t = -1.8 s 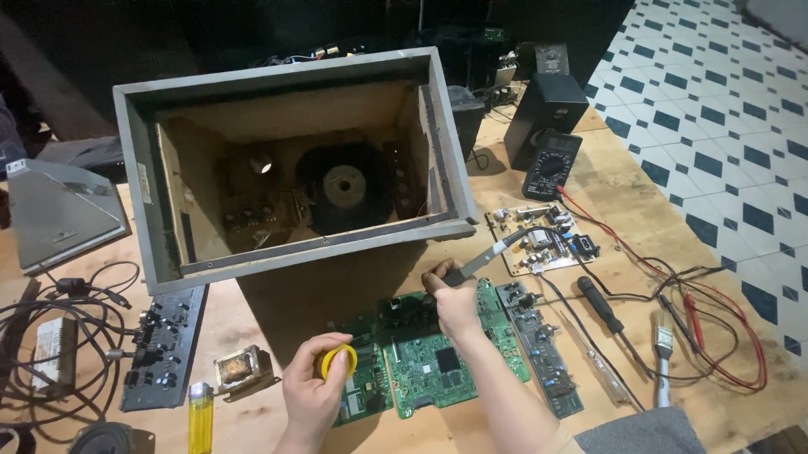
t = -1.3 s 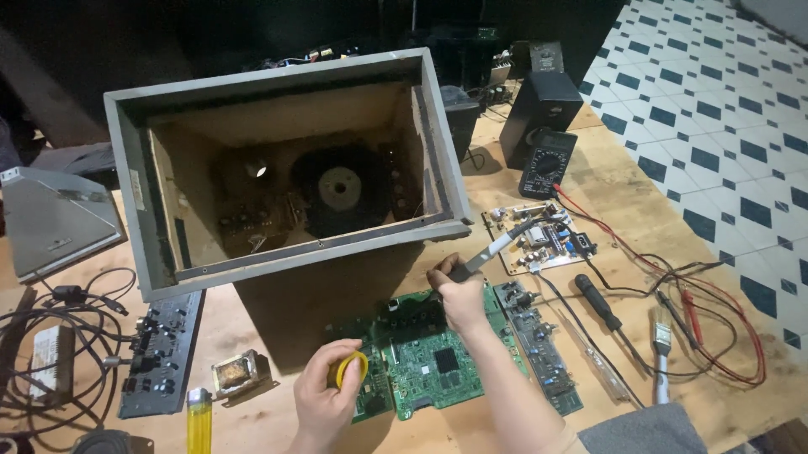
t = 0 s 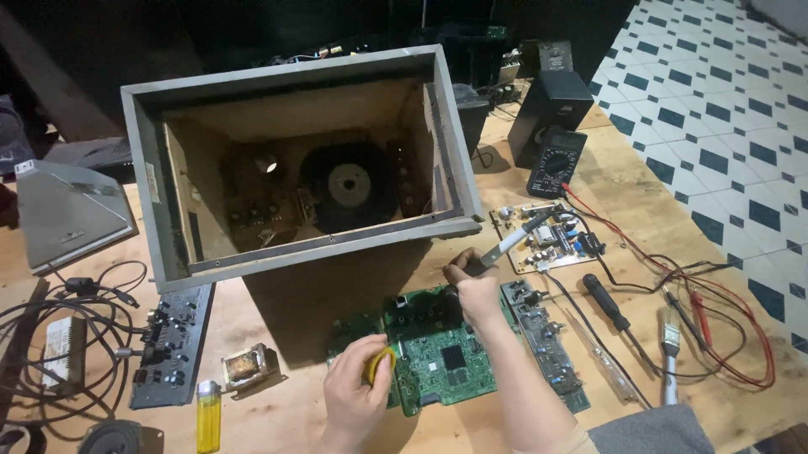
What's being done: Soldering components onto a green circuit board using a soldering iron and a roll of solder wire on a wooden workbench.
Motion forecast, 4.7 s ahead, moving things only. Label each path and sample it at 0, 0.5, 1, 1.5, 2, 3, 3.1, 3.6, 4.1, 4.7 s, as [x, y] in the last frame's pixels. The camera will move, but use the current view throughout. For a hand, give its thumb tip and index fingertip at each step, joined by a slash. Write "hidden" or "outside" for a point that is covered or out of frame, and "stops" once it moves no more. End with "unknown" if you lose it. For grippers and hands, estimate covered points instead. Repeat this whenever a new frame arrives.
grey-handled soldering iron: [490, 257] [497, 255] [499, 254] [501, 254] [501, 253] [468, 266] [463, 267] [458, 268] [458, 268] [458, 275]
yellow spool of solder wire: [380, 366] [385, 368] [390, 365] [388, 364] [395, 364] [351, 372] [347, 371] stops
left hand: [385, 358]/[385, 349] [389, 361]/[388, 350] [393, 362]/[393, 347] [391, 362]/[390, 346] [397, 362]/[397, 344] [355, 365]/[357, 361] [353, 364]/[355, 360] stops
right hand: [444, 267]/[459, 271] [453, 265]/[467, 269] [456, 264]/[470, 269] [459, 265]/[473, 267] [461, 264]/[476, 266] [429, 279]/[441, 283] [423, 284]/[434, 287] [415, 288]/[428, 293] [416, 289]/[429, 292] [422, 295]/[432, 294]

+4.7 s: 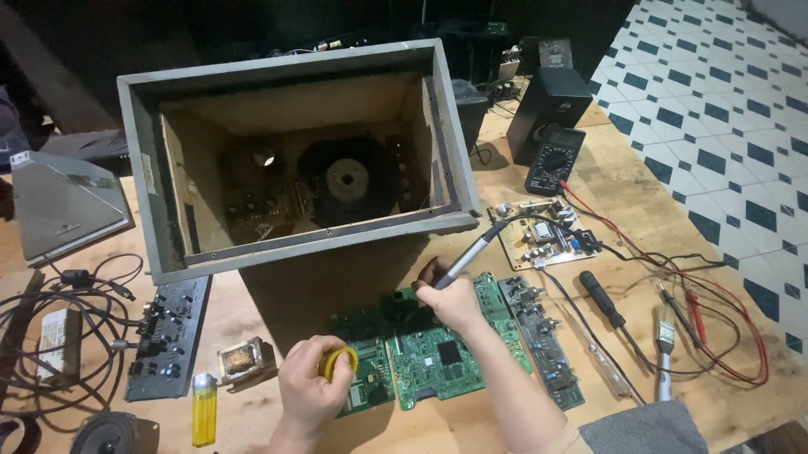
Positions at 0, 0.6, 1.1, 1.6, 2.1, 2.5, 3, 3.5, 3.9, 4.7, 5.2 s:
grey-handled soldering iron: [454, 270] [448, 272] [449, 271] [451, 271] [447, 272] [448, 270] [443, 276] [442, 275] [441, 280] [438, 284] [436, 289]
right hand: [418, 290]/[429, 289] [414, 295]/[421, 294] [415, 292]/[423, 291] [418, 291]/[428, 293] [413, 292]/[422, 292] [415, 292]/[424, 292] [410, 296]/[417, 297] [412, 299]/[419, 304] [411, 301]/[420, 300] [408, 305]/[423, 301] [408, 312]/[413, 313]

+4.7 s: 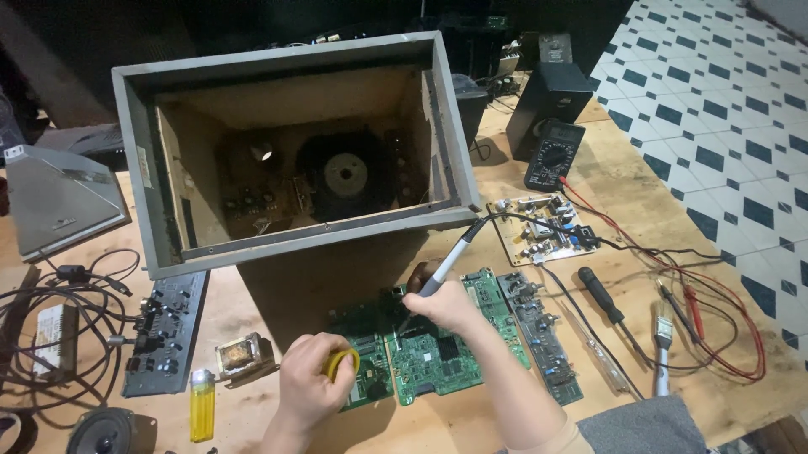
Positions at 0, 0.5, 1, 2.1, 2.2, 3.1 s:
grey-handled soldering iron: [437, 280] [435, 285] [427, 292] stops
right hand: [406, 301]/[421, 297] [406, 308]/[412, 308] [400, 314]/[409, 316] stops

